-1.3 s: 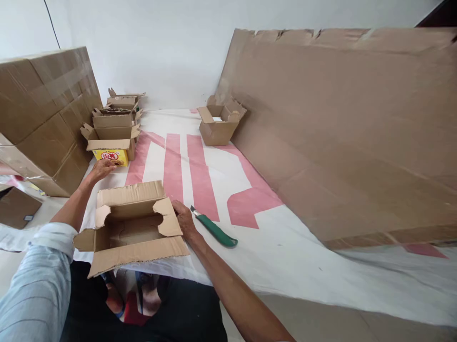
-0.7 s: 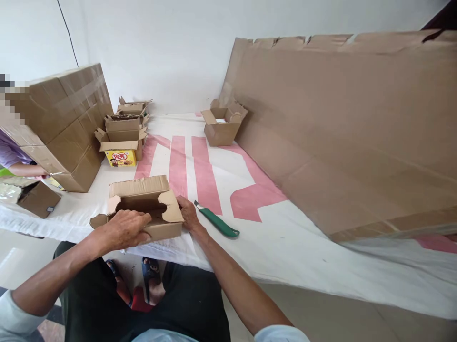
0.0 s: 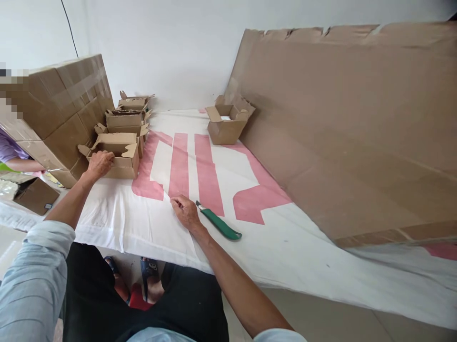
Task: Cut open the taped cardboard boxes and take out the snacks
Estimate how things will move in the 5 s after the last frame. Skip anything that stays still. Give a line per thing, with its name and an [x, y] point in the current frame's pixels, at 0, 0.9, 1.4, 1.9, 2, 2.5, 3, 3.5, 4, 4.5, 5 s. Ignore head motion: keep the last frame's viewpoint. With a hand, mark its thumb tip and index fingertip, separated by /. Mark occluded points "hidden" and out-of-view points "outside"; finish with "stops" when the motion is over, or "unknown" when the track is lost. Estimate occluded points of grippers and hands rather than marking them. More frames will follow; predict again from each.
taped brown cardboard box: [26, 193] [26, 193] [26, 193] [26, 193] [26, 193] [27, 198] [80, 213] [125, 220] [128, 217] [144, 216] [141, 218]
left hand: [110, 164]/[115, 163] [119, 201]/[123, 190] [109, 240]/[112, 235] [46, 216]/[38, 211] [37, 207]/[26, 203] [36, 185]/[33, 194] [84, 214]/[84, 217] [113, 210]/[111, 212] [99, 212]/[98, 206] [111, 213]/[110, 205] [110, 214]/[111, 206]
right hand: [173, 203]/[171, 207] [176, 203]/[172, 204] [173, 210]/[171, 211] [176, 216]/[174, 218] [176, 216]/[174, 218] [175, 214]/[174, 217] [176, 214]/[173, 216] [177, 213]/[174, 216] [176, 213]/[174, 216] [174, 212]/[176, 217] [174, 224]/[167, 208]

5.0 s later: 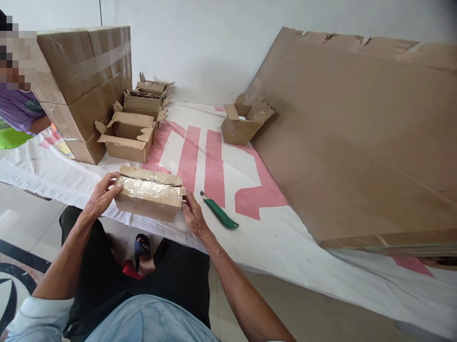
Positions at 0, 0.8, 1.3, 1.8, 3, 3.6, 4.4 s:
green utility knife: [219, 212] [219, 212] [219, 212] [219, 212] [219, 212] [216, 200] [151, 177]
left hand: [123, 185]/[122, 179] [121, 183]/[120, 184] [122, 183]/[120, 183] [122, 183]/[117, 184] [121, 182]/[122, 185] [127, 189]/[128, 184] [126, 193]/[131, 185]
right hand: [180, 202]/[173, 189] [183, 201]/[171, 189] [175, 206]/[171, 189] [170, 206]/[171, 190] [173, 210]/[173, 197] [214, 201]/[211, 197] [156, 178]/[152, 182]

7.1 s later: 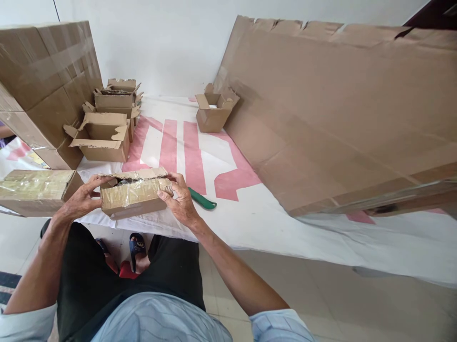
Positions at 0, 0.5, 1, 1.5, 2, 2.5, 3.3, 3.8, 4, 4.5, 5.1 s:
green utility knife: [201, 199] [201, 199] [201, 184] [160, 180] [188, 173] [202, 194] [203, 196] stops
left hand: [111, 200]/[117, 181] [112, 200]/[118, 179] [113, 204]/[117, 180] [112, 205]/[118, 182] [108, 209]/[112, 171] [114, 201]/[113, 174] [117, 213]/[112, 173] [117, 209]/[113, 175] [118, 202]/[112, 178] [120, 204]/[115, 194] [113, 198]/[111, 201]
right hand: [157, 191]/[158, 191] [165, 193]/[164, 190] [200, 187]/[200, 189] [161, 180]/[155, 184] [184, 172]/[186, 176] [202, 198]/[200, 196] [154, 206]/[148, 166] [151, 203]/[148, 169] [148, 203]/[146, 178] [147, 204]/[145, 195] [144, 204]/[143, 196]

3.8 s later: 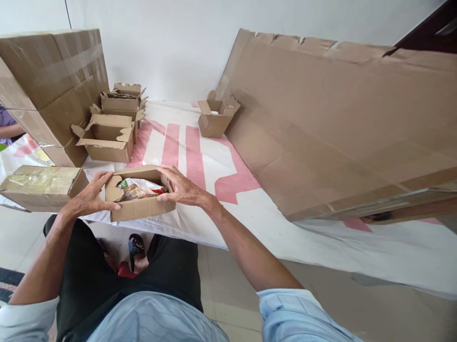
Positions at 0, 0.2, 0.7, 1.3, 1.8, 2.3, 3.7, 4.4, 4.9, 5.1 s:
left hand: [120, 206]/[117, 173] [122, 199]/[116, 176] [123, 201]/[119, 192] [116, 195]/[115, 198] [116, 192]/[115, 196] [118, 194]/[115, 194] [104, 187]/[107, 191] [105, 188]/[109, 192] [105, 189]/[110, 170] [96, 187]/[105, 178]
right hand: [154, 201]/[151, 168] [151, 201]/[149, 178] [149, 202]/[148, 194] stops

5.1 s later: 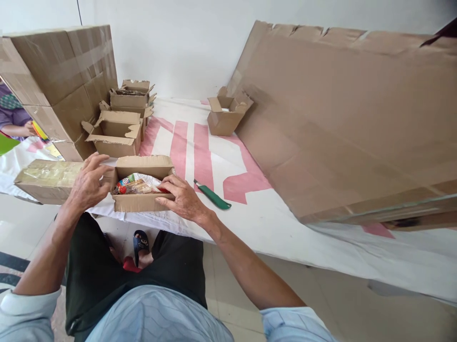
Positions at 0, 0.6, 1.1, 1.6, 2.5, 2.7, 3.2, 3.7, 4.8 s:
green utility knife: [213, 196] [213, 196] [209, 192] [200, 171] [200, 188] stops
red and clear rice cracker bag: [140, 184] [140, 184] [140, 184] [140, 184] [138, 194] [134, 193] [147, 146] [136, 149] [135, 119]
left hand: [105, 181]/[114, 173] [131, 206]/[129, 170] [132, 206]/[124, 168] [131, 207]/[121, 170] [133, 216]/[122, 175] [131, 213]/[122, 175] [125, 190]/[112, 159] [113, 139]/[116, 142] [124, 112]/[120, 117]
right hand: [155, 198]/[154, 192] [160, 194]/[159, 190] [210, 201]/[210, 198] [203, 173]/[200, 177] [148, 195]/[152, 196] [149, 185]/[153, 194] [165, 117]/[183, 131] [156, 121]/[164, 135] [150, 139]/[155, 143]

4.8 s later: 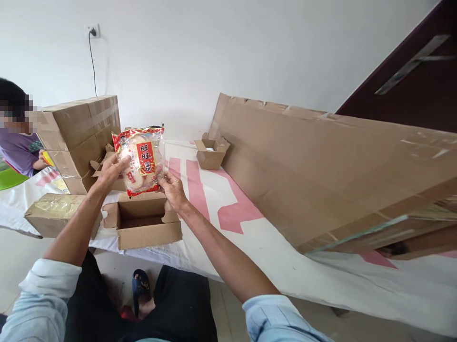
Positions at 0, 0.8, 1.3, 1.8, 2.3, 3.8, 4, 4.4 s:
taped brown cardboard box: [146, 221] [146, 221] [146, 221] [146, 221] [145, 223] [135, 226] stops
red and clear rice cracker bag: [141, 161] [141, 159] [139, 169] [139, 140] [92, 97] [119, 182] [118, 181] [118, 178]
left hand: [132, 156]/[128, 158] [138, 174]/[131, 157] [137, 180]/[132, 167] [136, 160]/[131, 146] [98, 138]/[82, 110] [113, 177]/[113, 170] [119, 184]/[113, 181] [128, 186]/[119, 190]
right hand: [152, 176]/[157, 179] [149, 170]/[156, 176] [149, 180]/[152, 181] [154, 161]/[155, 164] [173, 190]/[174, 200] [167, 201]/[170, 208] stops

